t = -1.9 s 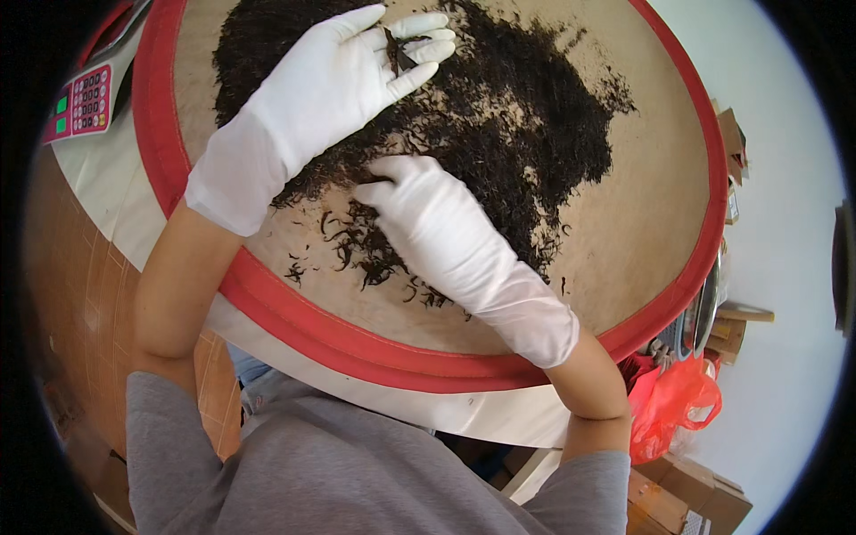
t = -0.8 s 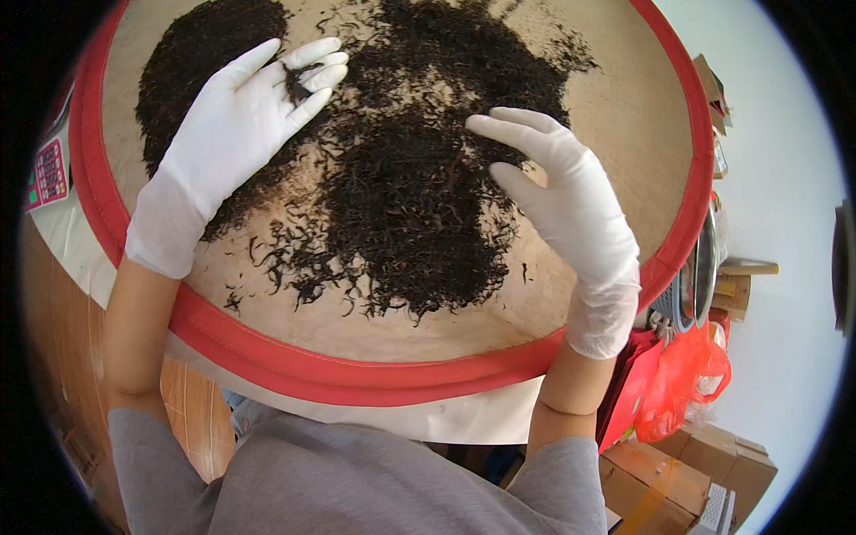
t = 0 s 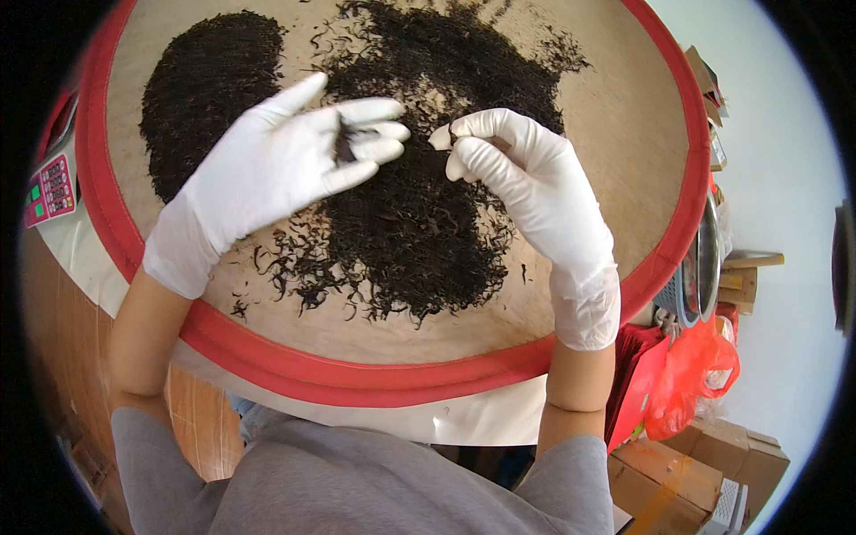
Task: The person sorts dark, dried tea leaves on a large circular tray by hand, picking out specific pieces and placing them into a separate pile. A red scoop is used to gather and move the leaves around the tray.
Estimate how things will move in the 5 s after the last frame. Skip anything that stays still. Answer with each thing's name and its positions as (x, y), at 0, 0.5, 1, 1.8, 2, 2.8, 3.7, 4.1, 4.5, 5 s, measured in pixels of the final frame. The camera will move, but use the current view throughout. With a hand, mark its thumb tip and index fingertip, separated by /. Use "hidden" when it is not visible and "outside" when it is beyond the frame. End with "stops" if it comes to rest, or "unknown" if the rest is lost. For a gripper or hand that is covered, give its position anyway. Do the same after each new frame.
small bunch of picked tea stems and leaves: (344, 142) (352, 154) (335, 135) (367, 173) (367, 175) (303, 116) (321, 126) (324, 127) stops
left hand: (329, 74)/(399, 115) (347, 91)/(409, 134) (327, 80)/(383, 105) (351, 98)/(419, 152) (358, 106)/(418, 159) (296, 74)/(348, 77) (308, 74)/(370, 88) (308, 74)/(376, 92) (311, 73)/(379, 95) (313, 74)/(385, 96)
right hand: (455, 146)/(446, 137) (501, 170)/(495, 161) (438, 220)/(450, 212) (424, 168)/(406, 148) (431, 156)/(415, 127) (416, 202)/(402, 153) (494, 107)/(425, 124) (478, 116)/(430, 124) (516, 161)/(505, 133) (456, 192)/(463, 181)

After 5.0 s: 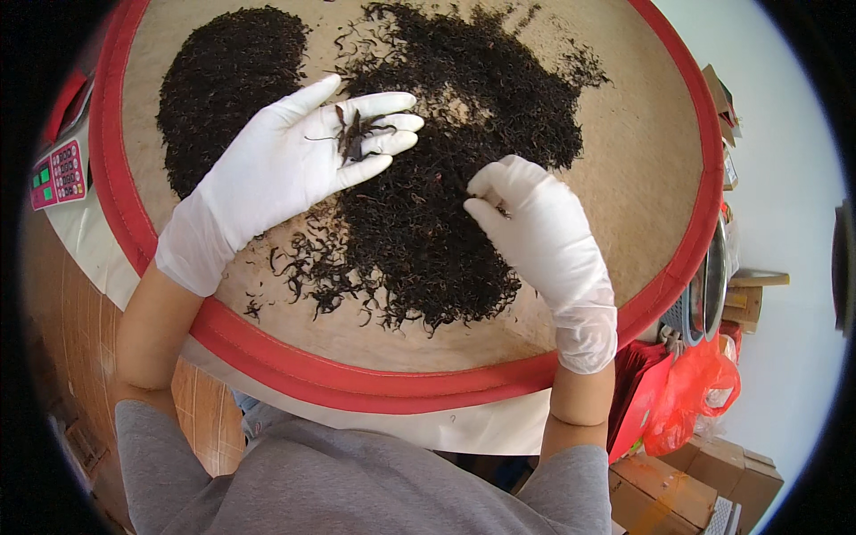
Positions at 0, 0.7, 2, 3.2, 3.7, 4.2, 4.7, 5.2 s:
small bunch of picked tea stems and leaves: (352, 136) (387, 180) hidden (289, 81) (335, 117) (358, 144) (359, 144) (324, 110)
left hand: (340, 78)/(411, 105) (367, 103)/(443, 154) (371, 107)/(439, 149) (256, 57)/(316, 35) (303, 75)/(368, 80) (340, 89)/(407, 109) (341, 95)/(401, 109) (304, 74)/(361, 74)
right hand: (476, 204)/(483, 194) (454, 169)/(457, 151) (388, 202)/(394, 167) (407, 137)/(421, 121) (417, 117)/(411, 113) (422, 144)/(429, 121) (386, 159)/(394, 149) (453, 218)/(464, 130)

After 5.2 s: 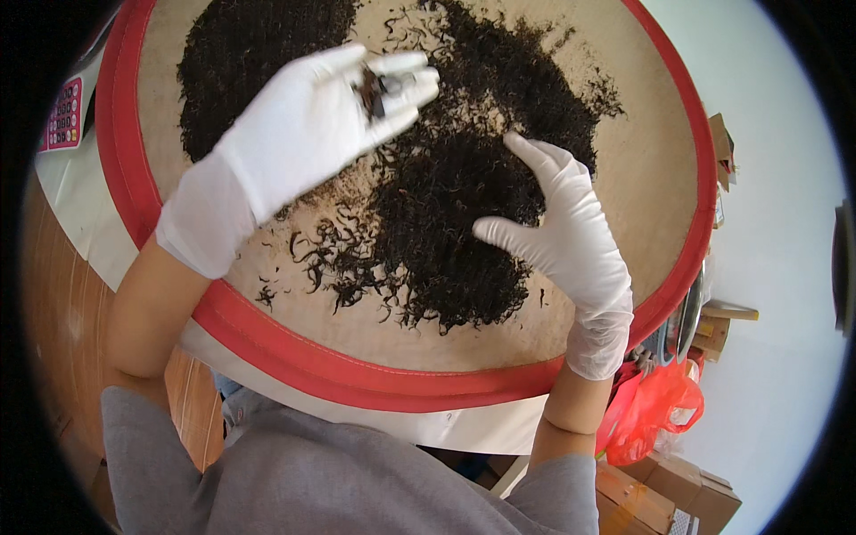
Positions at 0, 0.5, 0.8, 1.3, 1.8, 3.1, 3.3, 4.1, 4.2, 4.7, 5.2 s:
small bunch of picked tea stems and leaves: (372, 94) (335, 49) (334, 49) hidden hidden (346, 74) (353, 79) (392, 118) (392, 118) (404, 130) (416, 151)
loose heap of dark dried tea leaves: (452, 230) (428, 246) (439, 244) stops
left hand: (362, 51)/(416, 66) (319, 13)/(384, 12) (318, 12)/(381, 14) unknown
right hand: (482, 226)/(508, 144) (444, 218)/(444, 173) (503, 202)/(517, 143) (433, 215)/(460, 173) (451, 190)/(468, 183) (498, 182)/(480, 153) (499, 185)/(493, 145) (552, 152)/(513, 134) (541, 151)/(513, 136) (521, 156)/(512, 145) (558, 152)/(554, 127)

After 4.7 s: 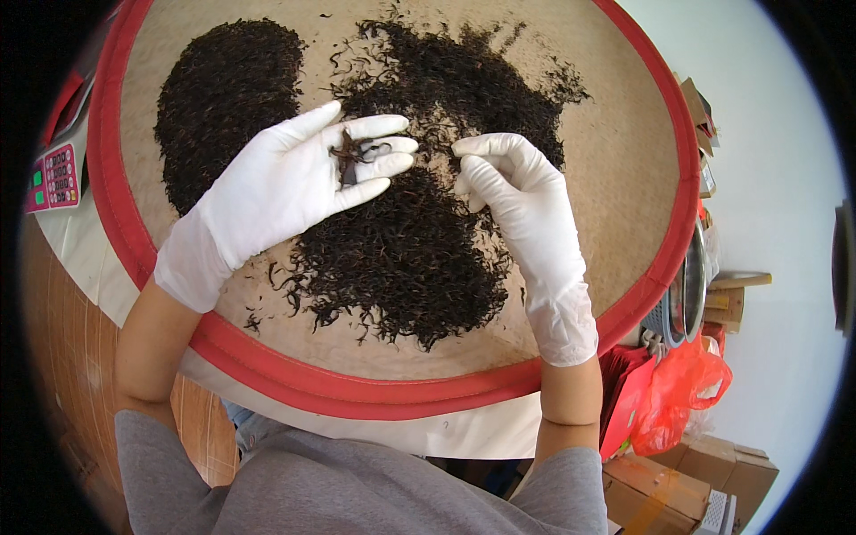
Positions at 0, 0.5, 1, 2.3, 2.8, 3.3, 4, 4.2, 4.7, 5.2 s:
small bunch of picked tea stems and leaves: (349, 155) (362, 172) (314, 92) (292, 90) (301, 94) (308, 98) (298, 105) stops
loose heap of dark dried tea leaves: (399, 257) (399, 257) (406, 259) (377, 251) (370, 256) (380, 256) (385, 253) (381, 253) (366, 252) (382, 252)
left hand: (336, 100)/(404, 128) (351, 109)/(416, 143) (302, 52)/(374, 51) (281, 50)/(350, 52) (293, 46)/(368, 54) (293, 52)/(370, 61) (290, 62)/(351, 68) stops
right hand: (462, 157)/(455, 149) (496, 145)/(492, 122) (458, 333)/(485, 222) (407, 231)/(383, 177) (407, 205)/(393, 169) (405, 195)/(400, 177) (483, 212)/(467, 192) (480, 192)/(457, 163) (395, 265)/(397, 191) (468, 202)/(453, 161)

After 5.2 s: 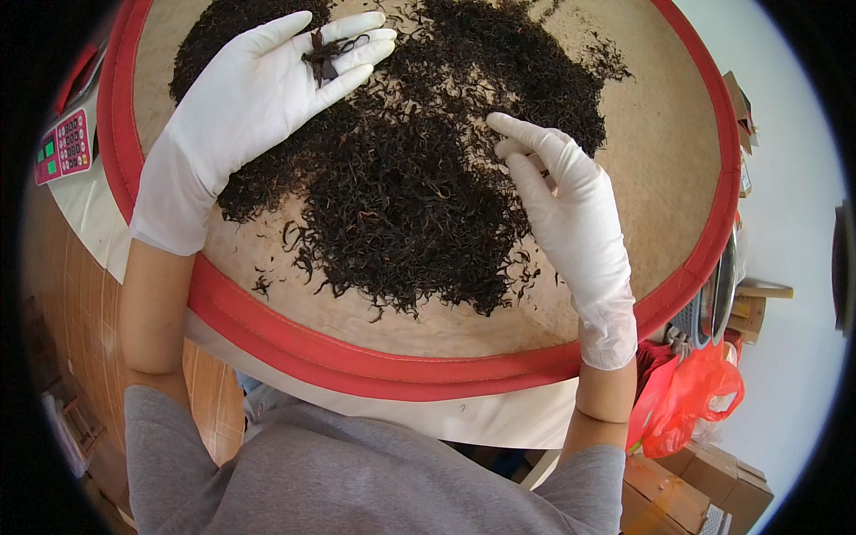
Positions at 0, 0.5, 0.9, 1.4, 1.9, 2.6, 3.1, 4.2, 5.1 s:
right hand: (506, 166)/(490, 121) (535, 204)/(506, 194) (454, 262)/(421, 169) (495, 174)/(482, 145) (491, 177)/(479, 129) (421, 178)/(447, 103) (478, 172)/(454, 137) (529, 158)/(511, 139) (532, 183)/(514, 111)

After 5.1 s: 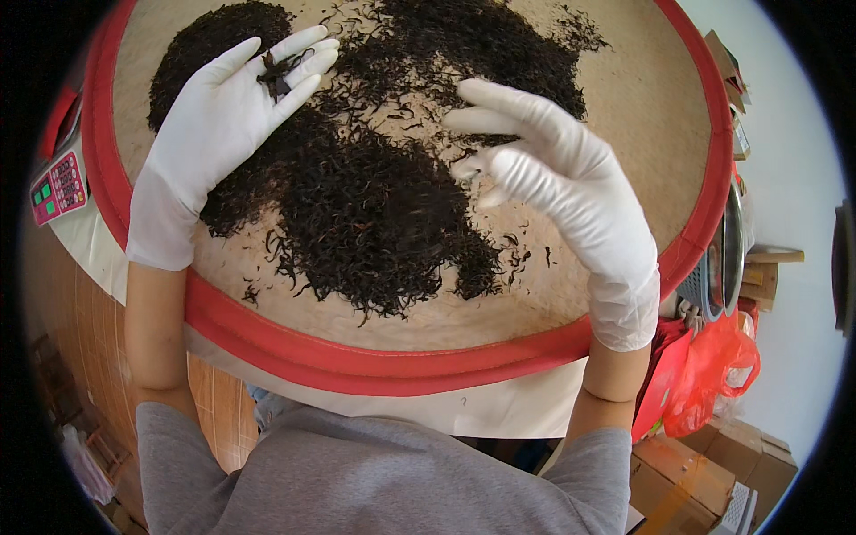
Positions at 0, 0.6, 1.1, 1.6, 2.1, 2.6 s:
small bunch of picked tea stems and leaves: (274, 75) (277, 70) (277, 71) (277, 71) (271, 47) (267, 47)
loose heap of dark dried tea leaves: (374, 221) (355, 217) (395, 199) (375, 217) stops
right hand: (487, 161)/(469, 92) (404, 246)/(357, 173) (495, 117)/(470, 105) (524, 88)/(453, 84) (388, 173)/(385, 105) (375, 233)/(377, 219)

